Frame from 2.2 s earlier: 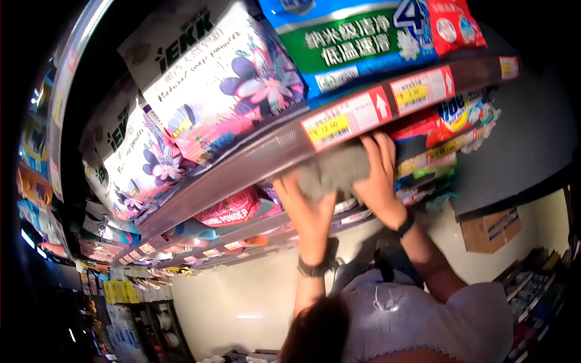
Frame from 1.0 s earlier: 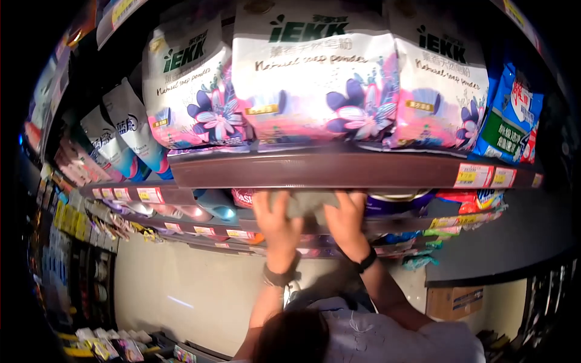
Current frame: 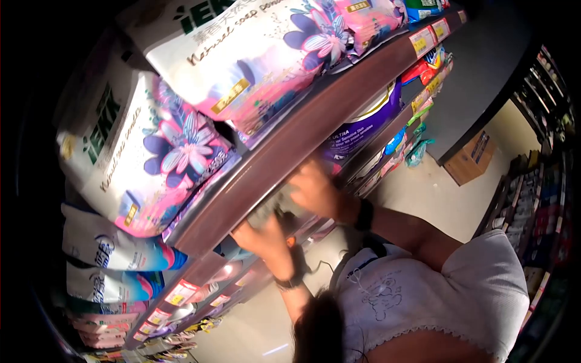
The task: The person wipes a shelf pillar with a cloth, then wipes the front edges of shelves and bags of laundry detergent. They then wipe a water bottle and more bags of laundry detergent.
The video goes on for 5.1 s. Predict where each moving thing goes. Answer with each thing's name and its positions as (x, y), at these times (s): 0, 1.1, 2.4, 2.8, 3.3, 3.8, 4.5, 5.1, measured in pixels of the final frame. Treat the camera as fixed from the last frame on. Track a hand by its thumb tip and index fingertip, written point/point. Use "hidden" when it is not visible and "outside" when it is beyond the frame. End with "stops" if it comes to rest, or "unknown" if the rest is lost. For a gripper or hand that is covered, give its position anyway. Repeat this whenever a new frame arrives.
gray cleaning cloth: (275, 207) (301, 206) (391, 96) (387, 97) (394, 100) (394, 100) (448, 57) hidden
red laundry detergent bag: (415, 73) (415, 73) (396, 76) (388, 67) (419, 74) (414, 76) (409, 80) (404, 83)
left hand: (263, 203)/(242, 198) (311, 213)/(289, 213) (377, 95)/(361, 97) (376, 99)/(356, 106) (377, 101)/(361, 102) (377, 99)/(364, 96) (446, 63)/(435, 52) (397, 63)/(385, 55)
right hand: (290, 188)/(284, 178) (330, 199)/(312, 192) (393, 81)/(388, 67) (393, 69)/(386, 66) (422, 86)/(414, 73) (416, 92)/(407, 80) (455, 66)/(453, 43) (416, 55)/(407, 44)

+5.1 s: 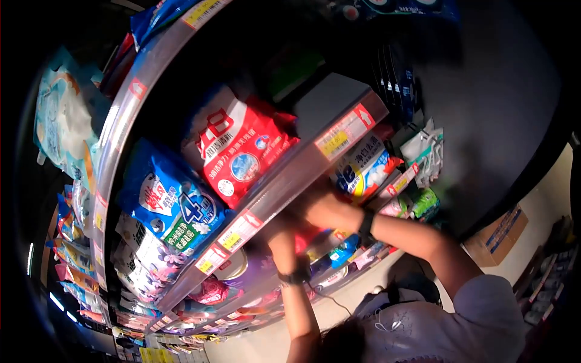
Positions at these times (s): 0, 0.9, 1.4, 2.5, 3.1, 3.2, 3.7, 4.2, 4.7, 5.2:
gray cleaning cloth: hidden hidden (324, 211) (364, 177) (359, 181) (355, 191) (338, 180) (352, 196) (392, 271) (440, 306)
left hand: (289, 214)/(277, 206) (303, 205)/(286, 194) (319, 220)/(300, 212) (357, 200)/(342, 186) (359, 203)/(342, 192) (361, 210)/(342, 198) (334, 186)/(310, 178) (353, 213)/(334, 194) (376, 276)/(373, 261) (426, 323)/(445, 298)
right hand: (296, 210)/(290, 195) (300, 196)/(294, 181) (344, 205)/(333, 191) (384, 181)/(374, 162) (382, 186)/(374, 167) (385, 196)/(375, 175) (353, 166)/(345, 152) (375, 188)/(367, 168) (399, 288)/(407, 265) (427, 321)/(452, 297)

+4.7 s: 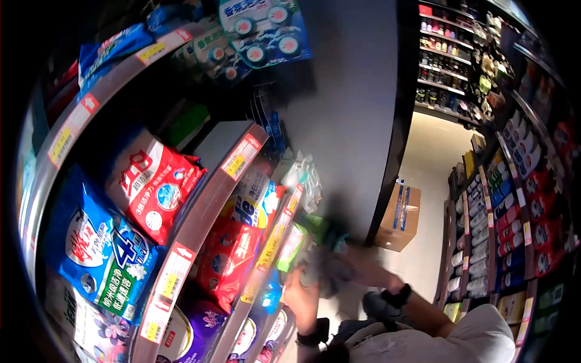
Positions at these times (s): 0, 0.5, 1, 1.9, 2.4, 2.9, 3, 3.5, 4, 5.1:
gray cleaning cloth: (325, 268) (385, 258) (469, 212) (502, 203) (510, 200) (503, 161) (502, 158) (484, 129) (458, 98) (453, 68)
left hand: (315, 279)/(304, 267) (386, 277)/(383, 246) (421, 232)/(417, 212) (449, 191)/(448, 191) (461, 182)/(460, 182) (502, 167)/(500, 159) (503, 162)/(500, 152) (484, 130)/(481, 126) (458, 102)/(453, 99) (399, 57)/(400, 59)
right hand: (342, 279)/(334, 257) (387, 280)/(388, 245) (470, 221)/(480, 204) (503, 205)/(503, 206) (509, 199)/(511, 203) (505, 163)/(507, 158) (503, 161)/(505, 157) (485, 130)/(486, 128) (461, 98)/(460, 96) (454, 67)/(455, 69)

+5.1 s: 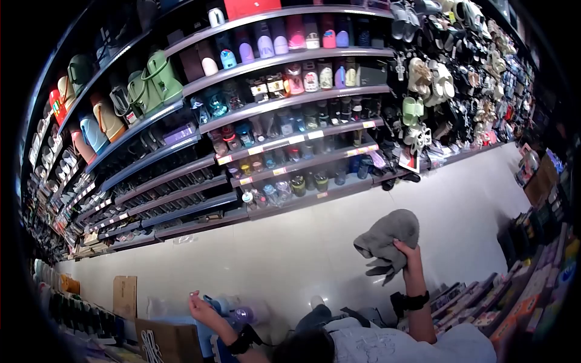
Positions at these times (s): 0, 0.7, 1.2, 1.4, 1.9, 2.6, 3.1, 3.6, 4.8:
gray cleaning cloth: (389, 240) (323, 150) (235, 133) (235, 127) (222, 123) (230, 111) (239, 109) (242, 112) (194, 146)
clear water bottle with blue lid: (200, 112) (200, 112) (200, 112) (200, 112) (201, 110) (207, 118) (236, 113) (248, 113) (209, 152)
left hand: (193, 294)/(198, 291) (208, 186)/(210, 187) (167, 170)/(172, 171) (178, 159)/(181, 161) (205, 114)/(195, 109) (205, 125)/(207, 118) (230, 114)/(236, 113) (243, 114)/(249, 110) (203, 144)/(222, 147)
right hand: (396, 241)/(394, 233) (325, 143)/(329, 144) (239, 135)/(239, 125) (235, 131)/(238, 122) (221, 127)/(228, 119) (227, 113)/(239, 104) (239, 115)/(244, 103) (242, 117)/(247, 105) (193, 152)/(197, 140)

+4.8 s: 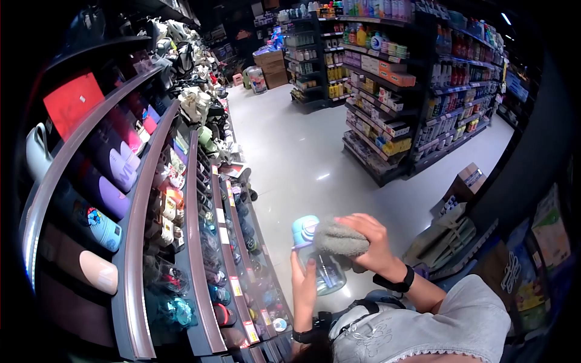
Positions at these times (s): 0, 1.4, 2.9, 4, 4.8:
gray cleaning cloth: (340, 240) (410, 248) (373, 261) (308, 275) (283, 261)
clear water bottle with blue lid: (317, 254) (363, 267) (338, 286) (203, 358) (181, 344)
left hand: (311, 258)/(296, 247) (342, 272)/(360, 258) (327, 299)/(319, 292) outside/(191, 362) (186, 339)/(171, 359)
right hand: (342, 252)/(336, 223) (410, 255)/(407, 239) (385, 266)/(369, 253) (322, 272)/(299, 267) (293, 260)/(276, 249)

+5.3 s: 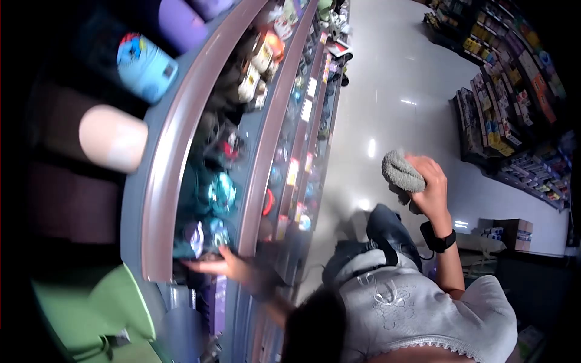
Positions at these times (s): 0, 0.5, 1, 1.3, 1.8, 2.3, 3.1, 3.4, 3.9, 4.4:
gray cleaning cloth: (402, 175) (445, 104) (464, 68) (447, 42) (439, 25) outside outside outside outside outside
left hand: (216, 241)/(182, 261) (332, 139)/(337, 162) (363, 49)/(366, 57) (347, 49)/(345, 50) (382, 4)/(378, 6) outside outside outside outside outside
right hand: (409, 179)/(406, 159) (447, 110)/(451, 93) (467, 72)/(468, 62) (449, 44)/(449, 37) (441, 26)/(444, 24) outside outside outside outside outside

